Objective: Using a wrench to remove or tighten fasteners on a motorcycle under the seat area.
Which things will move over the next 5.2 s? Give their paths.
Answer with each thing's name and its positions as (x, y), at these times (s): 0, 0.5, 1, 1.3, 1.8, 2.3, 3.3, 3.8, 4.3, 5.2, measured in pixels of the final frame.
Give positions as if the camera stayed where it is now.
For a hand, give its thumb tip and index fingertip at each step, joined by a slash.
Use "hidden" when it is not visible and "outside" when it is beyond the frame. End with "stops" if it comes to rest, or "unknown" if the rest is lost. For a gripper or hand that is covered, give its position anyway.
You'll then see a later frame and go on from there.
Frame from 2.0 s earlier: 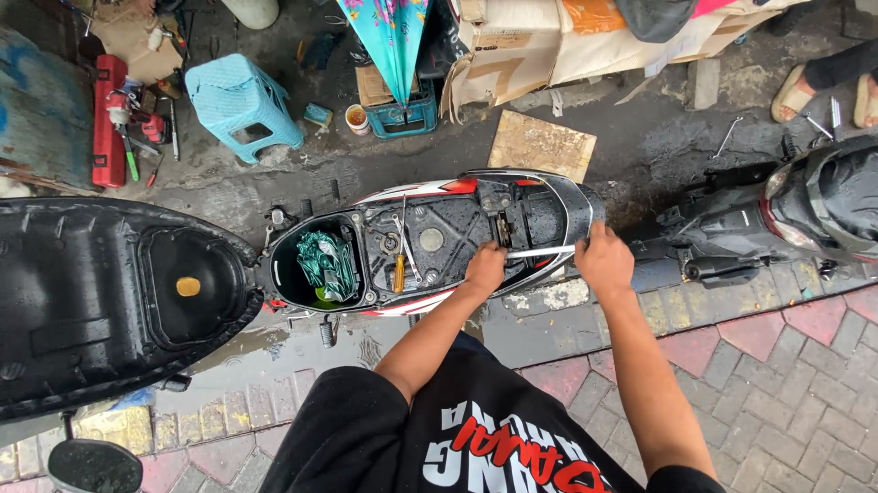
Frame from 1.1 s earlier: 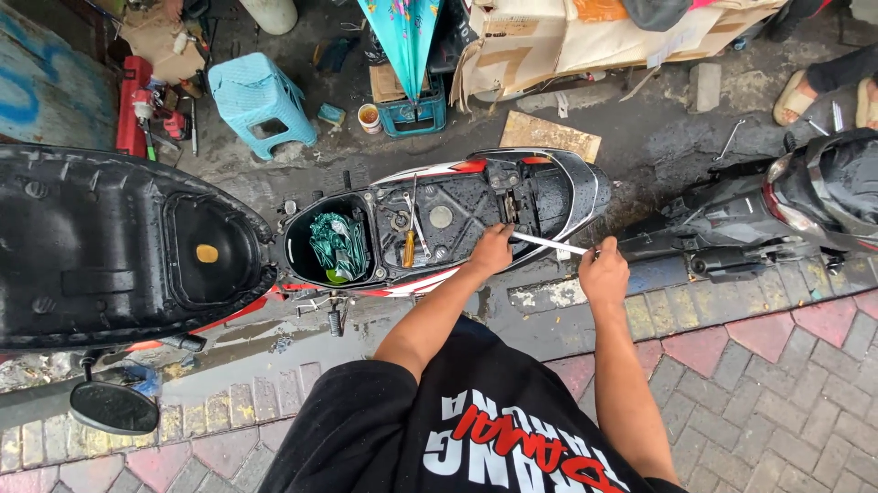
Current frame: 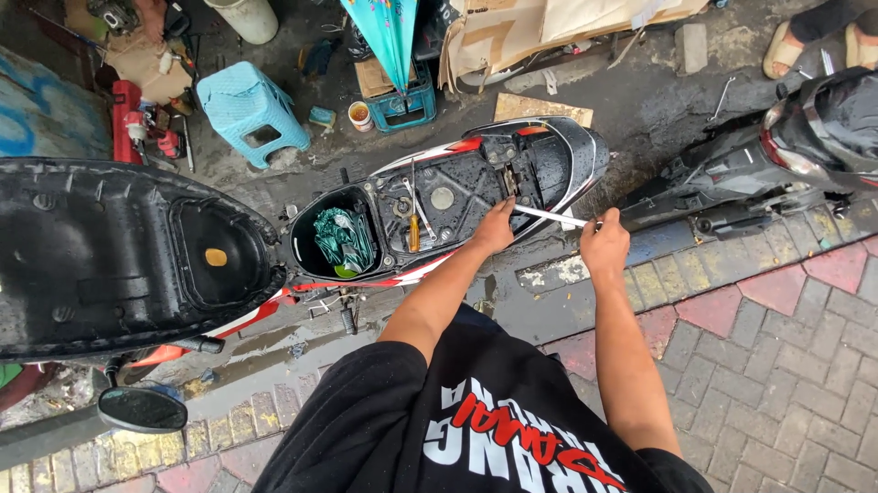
long silver ring wrench: (554, 216) (555, 218) (552, 218) (553, 218) (553, 219) (553, 217) (552, 219) (562, 199) (561, 160) (567, 188)
right hand: (595, 222)/(601, 221) (595, 224)/(601, 225) (582, 217)/(592, 227) (565, 222)/(579, 228) (562, 222)/(579, 228) (560, 221)/(578, 227) (558, 223)/(576, 230) (580, 203)/(597, 210) (564, 157)/(601, 161) (572, 187)/(600, 185)

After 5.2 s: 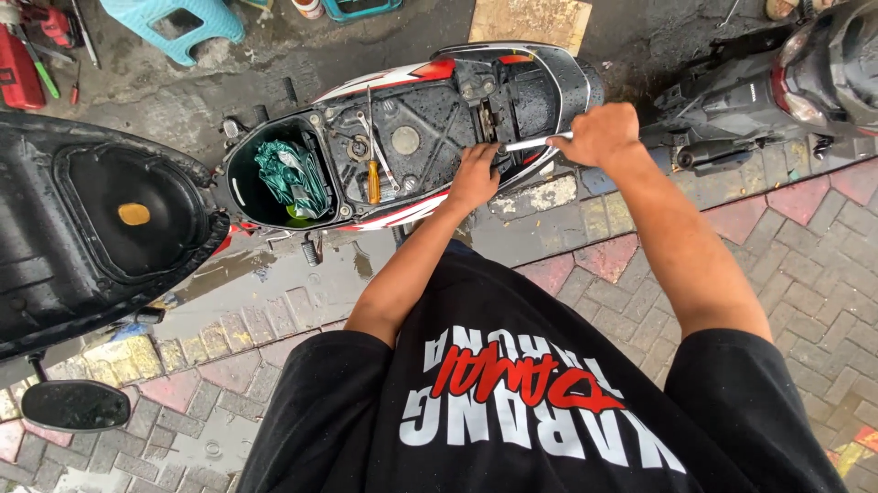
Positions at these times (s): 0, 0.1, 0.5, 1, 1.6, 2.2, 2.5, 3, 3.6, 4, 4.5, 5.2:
long silver ring wrench: (547, 141) (550, 148) (528, 178) (496, 181) (468, 168) (444, 115) (470, 88) (484, 88) (511, 98) (523, 104) (534, 172) (456, 203)
left hand: (494, 168)/(498, 143) (496, 170)/(499, 144) (493, 176)/(494, 146) (503, 191)/(494, 186) (459, 182)/(458, 176) (441, 156)/(438, 134) (475, 150)/(470, 144) (484, 148)/(482, 152) (497, 152)/(487, 144) (498, 153)/(491, 146) (490, 152)/(491, 144) (486, 165)/(489, 142)
right hand: (553, 142)/(585, 138) (552, 151)/(585, 152) (535, 192)/(555, 208) (483, 233)/(479, 233) (475, 182)/(466, 169) (456, 135)/(466, 138) (467, 120)/(480, 122) (475, 97)/(478, 86) (504, 99)/(515, 78) (535, 66)/(539, 63) (567, 187)/(574, 204) (452, 210)/(437, 222)

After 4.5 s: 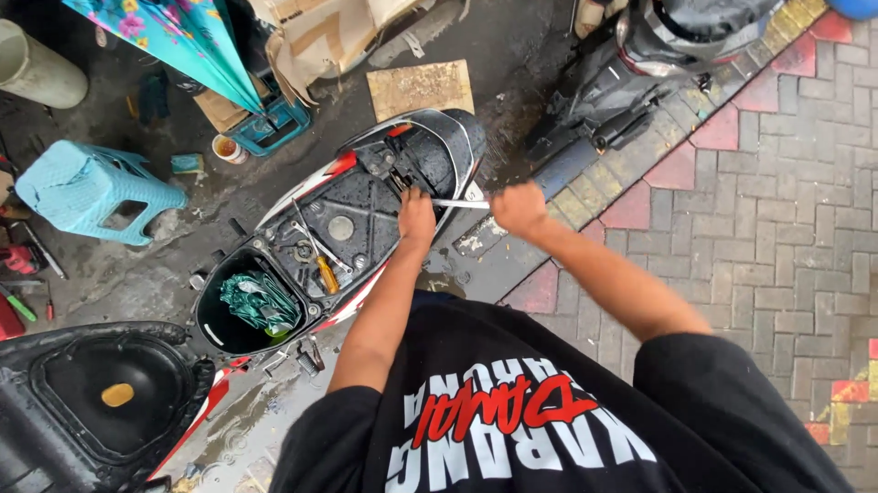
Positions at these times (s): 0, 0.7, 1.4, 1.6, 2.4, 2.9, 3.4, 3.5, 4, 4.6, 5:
long silver ring wrench: (468, 204) (416, 258) (375, 230) (361, 202) (369, 183) (388, 160) (404, 158) (409, 157) (429, 164) (467, 217) (434, 250)
left hand: (427, 203)/(425, 197) (426, 216)/(420, 196) (406, 221)/(418, 204) (403, 208)/(409, 200) (413, 205)/(409, 187) (418, 202)/(409, 196) (419, 202)/(410, 194) (419, 201)/(412, 193) (420, 203)/(417, 194) (422, 206)/(427, 201) (422, 210)/(427, 203)
right hand: (497, 204)/(511, 215) (416, 266)/(408, 282) (417, 235)/(415, 234) (414, 179)/(416, 175) (362, 192)/(362, 188) (383, 165)/(385, 168) (384, 119)/(386, 114) (399, 117)/(395, 112) (431, 142)/(433, 125) (497, 226)/(501, 234) (448, 264)/(448, 277)

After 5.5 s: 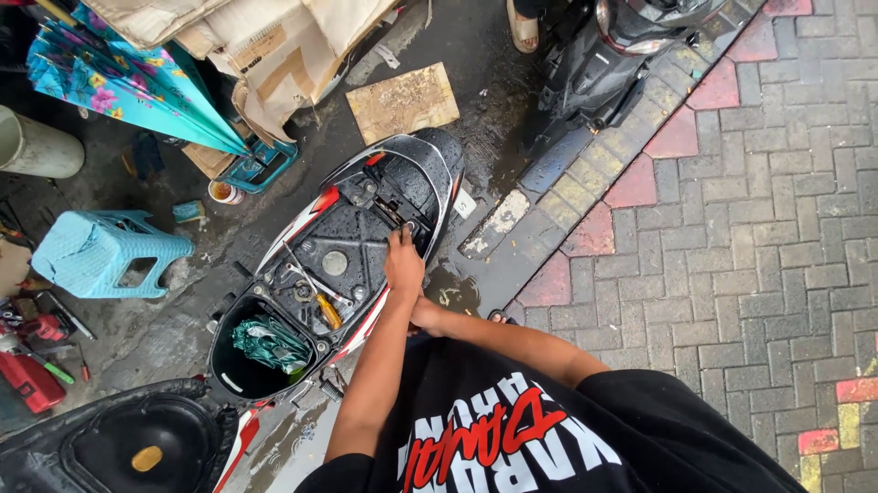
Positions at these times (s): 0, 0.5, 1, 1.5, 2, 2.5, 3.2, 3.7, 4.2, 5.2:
long silver ring wrench: (409, 271) (400, 245) (364, 232) (343, 239) (398, 179) (411, 181) (448, 201) (445, 254) (409, 267) (382, 255)
left hand: (412, 247)/(405, 228) (404, 243)/(410, 222) (400, 220)/(404, 221) (384, 209)/(389, 201) (420, 219)/(403, 207) (422, 222)/(412, 220) (419, 228)/(415, 221) (416, 233)/(421, 222) (418, 235)/(420, 220) (409, 241)/(409, 234)
right hand: (393, 307)/(391, 310) (428, 247)/(427, 247) (362, 200)/(364, 189) (304, 248)/(308, 248) (355, 141)/(359, 140) (395, 149)/(393, 136) (457, 159)/(463, 158) (463, 269)/(466, 279) (388, 292)/(386, 297) (356, 207)/(357, 194)

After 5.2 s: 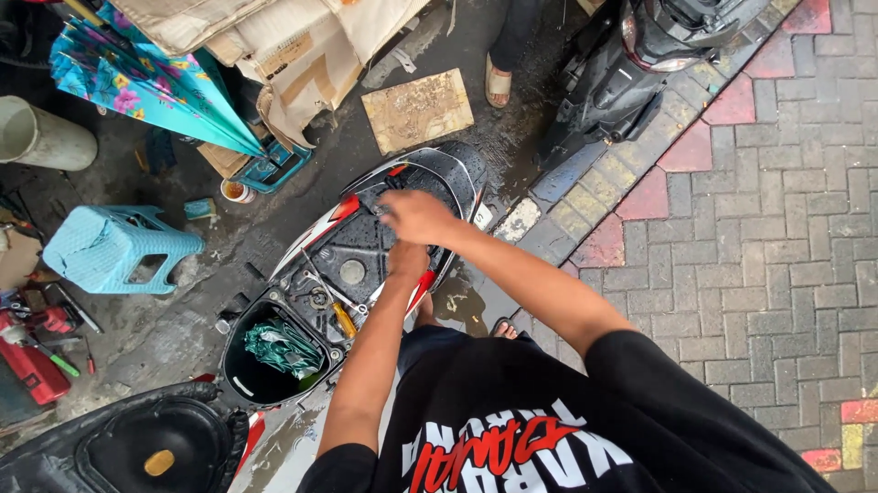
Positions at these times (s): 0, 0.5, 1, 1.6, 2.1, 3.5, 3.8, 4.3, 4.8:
long silver ring wrench: (399, 266) (385, 260) (382, 246) (374, 223) (395, 210) (388, 211) (401, 203) stops
left hand: (424, 252)/(424, 244) (423, 245)/(420, 229) (445, 242)/(441, 218) (432, 244)/(428, 215) (435, 260)/(435, 231) (414, 240)/(393, 225) (442, 240)/(428, 236) (440, 238)/(426, 241) (437, 230)/(422, 234)
right hand: (380, 221)/(380, 208) (353, 282)/(350, 268) (361, 265)/(315, 256) (336, 212)/(332, 207) (362, 191)/(351, 180) (349, 190)/(348, 187) (364, 181)/(364, 173) (365, 177)/(363, 176) (358, 183)/(362, 174)

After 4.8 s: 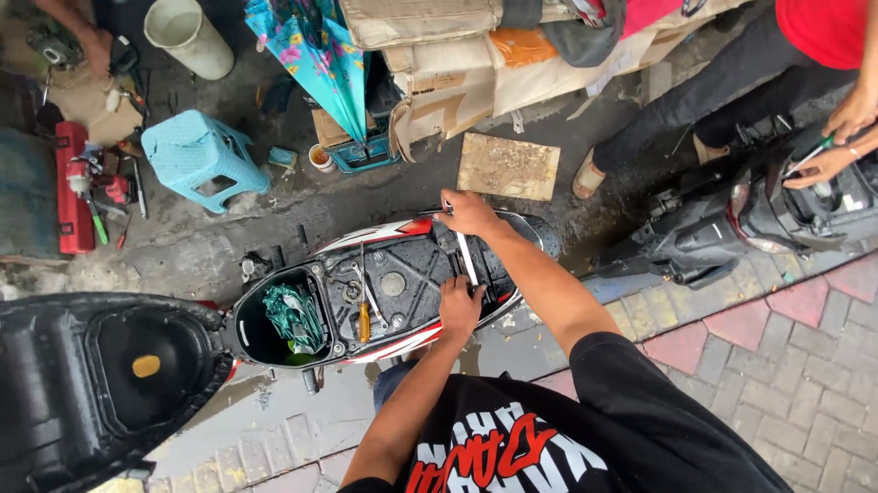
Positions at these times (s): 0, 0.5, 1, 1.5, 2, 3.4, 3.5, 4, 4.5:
long silver ring wrench: (462, 248) (447, 255) (508, 354) (550, 411) (528, 308) (506, 306) stops
left hand: (484, 288)/(469, 285) (470, 292)/(460, 296) (483, 346)/(484, 335) (503, 398)/(499, 380) (468, 292)/(468, 283) (484, 274)/(485, 272) stops
right hand: (441, 217)/(448, 211) (417, 218)/(426, 212) (539, 369)/(539, 365) (558, 420)/(555, 419) (516, 306)/(529, 311) (506, 307)/(514, 326) stops

